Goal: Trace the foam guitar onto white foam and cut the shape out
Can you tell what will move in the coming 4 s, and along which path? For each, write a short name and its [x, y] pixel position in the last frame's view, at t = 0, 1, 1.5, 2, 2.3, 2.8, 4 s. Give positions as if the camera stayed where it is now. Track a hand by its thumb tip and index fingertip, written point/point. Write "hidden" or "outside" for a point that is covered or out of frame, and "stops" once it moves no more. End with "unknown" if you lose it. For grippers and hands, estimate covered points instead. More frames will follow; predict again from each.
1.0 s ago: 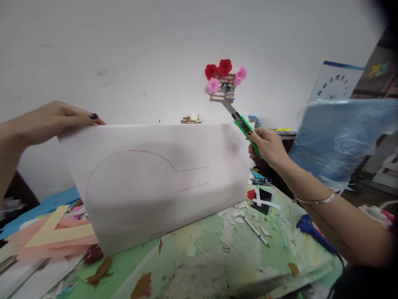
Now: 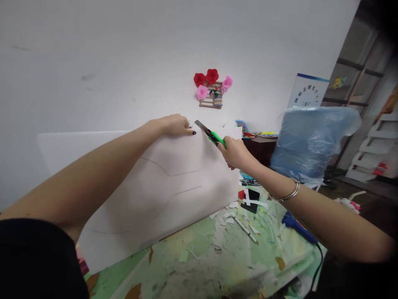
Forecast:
green utility knife: [215, 139] [215, 138] [214, 138] [213, 146] [212, 148] [213, 156] [210, 187]
left hand: [195, 134]/[186, 136] [199, 134]/[196, 134] stops
right hand: [219, 144]/[221, 149] [212, 147]/[211, 142] [216, 148]/[214, 145] [213, 155]/[211, 149] [209, 158]/[211, 152] [215, 167]/[212, 155] [219, 198]/[211, 180]

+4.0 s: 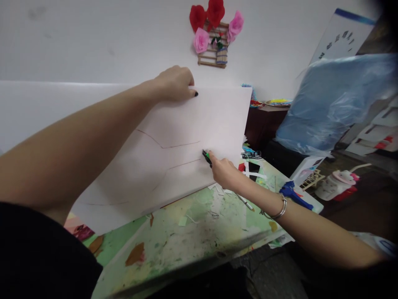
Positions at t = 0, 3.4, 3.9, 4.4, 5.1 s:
white foam board with guitar outline: [141, 164] hidden hidden [144, 143] [165, 147]
green utility knife: [209, 159] hidden [185, 212] [201, 216] [205, 205]
plain white foam offcut: hidden [220, 94] [214, 102] [224, 93] [224, 93]
right hand: [218, 171]/[210, 152] [220, 113]/[224, 112] [217, 125]/[219, 123] [192, 222]/[194, 208] [201, 206]/[202, 210]

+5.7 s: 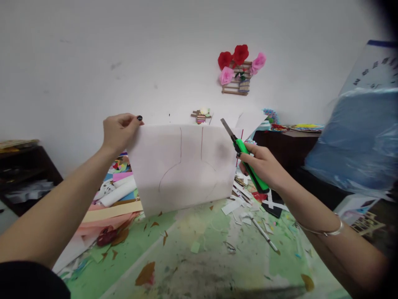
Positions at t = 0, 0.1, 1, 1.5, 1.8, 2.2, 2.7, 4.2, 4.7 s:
green utility knife: [245, 154] [247, 148] [225, 141] [220, 140] [219, 142] [218, 143] [219, 145] [217, 154] [216, 157]
left hand: [140, 119]/[142, 124] [142, 121]/[142, 126] [161, 124]/[153, 133] stops
right hand: [240, 157]/[239, 160] [241, 150]/[237, 149] [228, 149]/[225, 144] [223, 150]/[221, 139] [223, 153]/[220, 137] [225, 156]/[220, 139] [224, 159]/[219, 142] [221, 170]/[219, 150] [221, 173]/[218, 151]

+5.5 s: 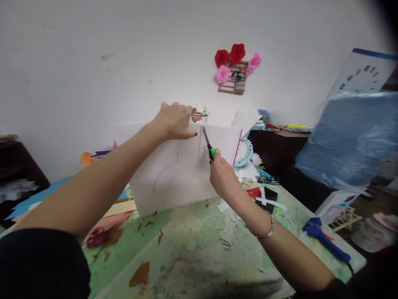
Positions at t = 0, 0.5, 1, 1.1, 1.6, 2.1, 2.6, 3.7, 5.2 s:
green utility knife: [213, 154] [213, 152] [210, 145] [210, 142] [211, 148] [212, 153] [214, 160] [220, 176] [220, 184]
left hand: [195, 131]/[190, 117] [191, 135]/[190, 132] [192, 136]/[192, 133] [192, 136]/[191, 132] [192, 136]/[192, 132] [192, 136]/[191, 132] [192, 135]/[191, 131] [191, 134]/[189, 131] [191, 133]/[187, 130]
right hand: [218, 168]/[216, 151] [221, 168]/[217, 149] [217, 161]/[213, 143] [217, 157]/[213, 143] [219, 162]/[214, 146] [219, 165]/[215, 150] [224, 173]/[218, 156] [225, 186]/[222, 173] [224, 193]/[223, 181]

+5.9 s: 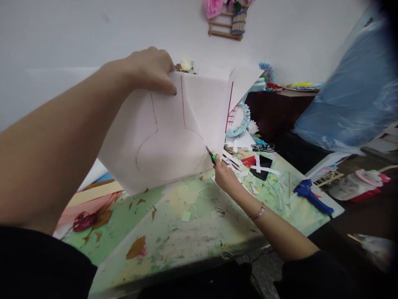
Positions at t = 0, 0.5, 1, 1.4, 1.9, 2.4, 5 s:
white foam board with guitar outline: [170, 136] [170, 136] [170, 137] [169, 136] [169, 136] [170, 136] [155, 159]
green utility knife: [214, 159] [214, 160] [212, 155] [213, 157] [213, 166] [211, 173] [248, 138]
left hand: [171, 92]/[165, 88] [171, 91]/[166, 86] [170, 93]/[165, 87] [173, 93]/[164, 87] [176, 89]/[162, 86] [176, 90]/[163, 86] [70, 174]/[53, 153]
right hand: [218, 168]/[217, 156] [220, 171]/[217, 158] [217, 163]/[215, 152] [217, 167]/[216, 154] [216, 174]/[215, 163] [210, 181]/[212, 175] [243, 118]/[245, 123]

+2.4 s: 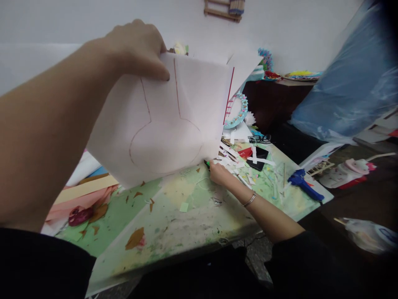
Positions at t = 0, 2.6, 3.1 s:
white foam board with guitar outline: [165, 126] [149, 150] [157, 168]
green utility knife: [208, 164] [246, 127] [249, 132]
left hand: [169, 75]/[155, 70] [57, 167]/[33, 145] [90, 209]/[66, 201]
right hand: [208, 173]/[210, 167] [242, 105]/[243, 111] [249, 95]/[243, 110]

